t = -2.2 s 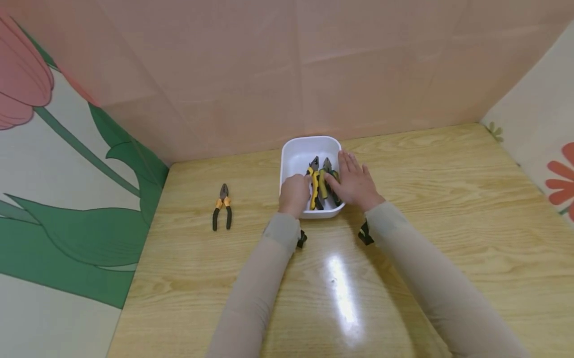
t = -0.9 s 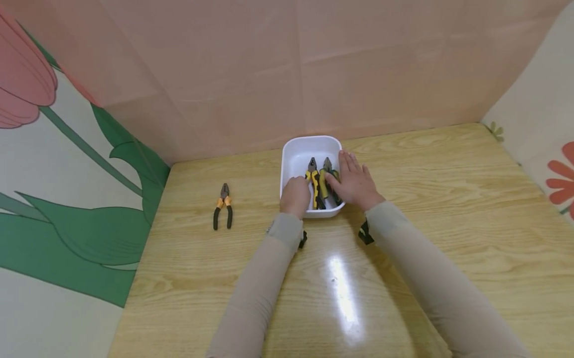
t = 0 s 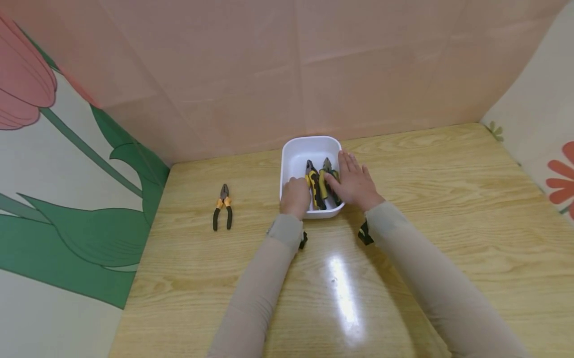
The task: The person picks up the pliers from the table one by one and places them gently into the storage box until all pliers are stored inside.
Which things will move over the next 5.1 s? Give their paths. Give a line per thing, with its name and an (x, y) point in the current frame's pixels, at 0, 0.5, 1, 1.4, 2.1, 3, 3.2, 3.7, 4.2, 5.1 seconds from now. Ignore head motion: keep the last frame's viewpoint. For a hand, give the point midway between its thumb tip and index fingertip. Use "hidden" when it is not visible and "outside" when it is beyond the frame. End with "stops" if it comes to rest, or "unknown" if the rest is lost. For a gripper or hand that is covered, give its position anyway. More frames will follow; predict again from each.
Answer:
left hand: (316, 189) (317, 185) (315, 179) (316, 177) (316, 171) (306, 163) (304, 163) (299, 161) (283, 163) (262, 168)

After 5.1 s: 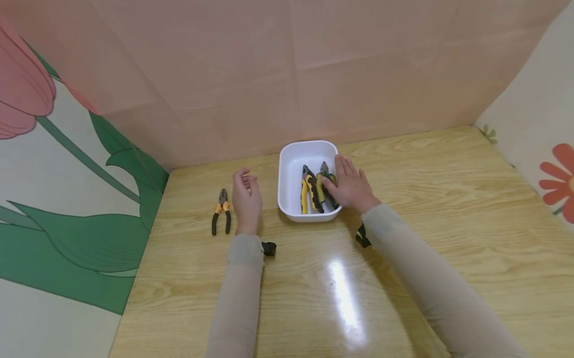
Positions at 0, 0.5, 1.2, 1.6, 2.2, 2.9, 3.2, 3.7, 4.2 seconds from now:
left hand: (260, 172) (260, 177) (249, 184) (240, 190) (230, 196) (226, 202) (226, 205) (226, 208) (228, 212)

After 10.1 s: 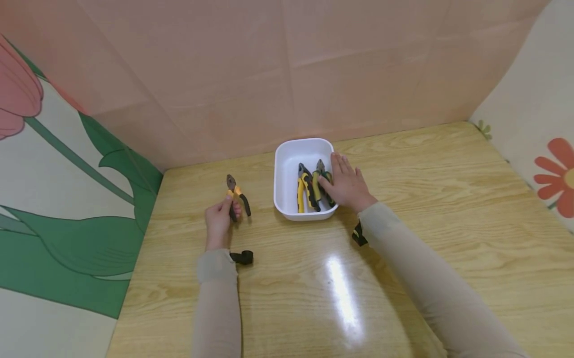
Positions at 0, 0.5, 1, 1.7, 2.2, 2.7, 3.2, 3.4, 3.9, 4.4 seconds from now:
orange and black pliers: (236, 195) (245, 191) (253, 185) (266, 180) (276, 177) (283, 175) (290, 175) (290, 175) (294, 180) (296, 182)
left hand: (244, 199) (253, 196) (261, 189) (275, 184) (283, 181) (291, 178) (297, 178) (297, 179) (300, 184) (302, 185)

